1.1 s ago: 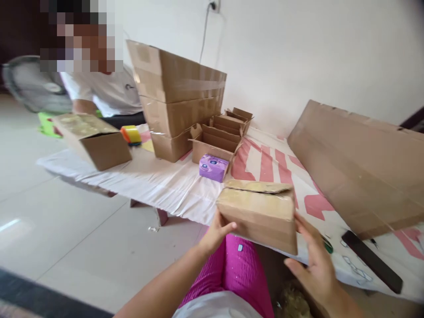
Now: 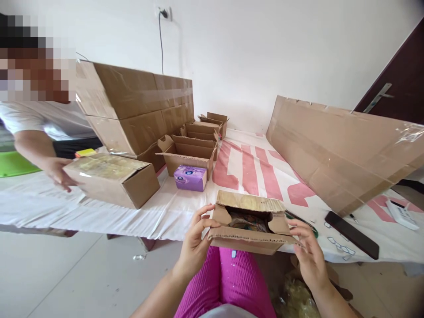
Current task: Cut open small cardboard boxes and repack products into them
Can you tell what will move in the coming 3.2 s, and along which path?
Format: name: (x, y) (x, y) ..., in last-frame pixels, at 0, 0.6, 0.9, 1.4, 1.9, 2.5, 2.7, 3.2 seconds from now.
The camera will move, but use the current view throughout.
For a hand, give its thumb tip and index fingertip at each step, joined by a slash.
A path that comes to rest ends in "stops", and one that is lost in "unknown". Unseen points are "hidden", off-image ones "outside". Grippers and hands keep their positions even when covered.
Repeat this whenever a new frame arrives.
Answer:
small taped cardboard box: (249, 224) (251, 232) (250, 233) (253, 240) (252, 239) (253, 235) (253, 232) (256, 218)
left hand: (216, 228)/(219, 226) (215, 234)/(218, 238) (215, 234)/(217, 238) (213, 229)/(216, 234) (237, 222)/(251, 203) (237, 217)/(249, 201) (242, 212)/(248, 199) (241, 186)/(232, 176)
right hand: (296, 245)/(290, 234) (252, 195)/(241, 186) (250, 199)/(247, 203) (259, 210)/(255, 215) (259, 210)/(254, 215) (300, 215)/(298, 219) (319, 226)/(320, 229) unknown

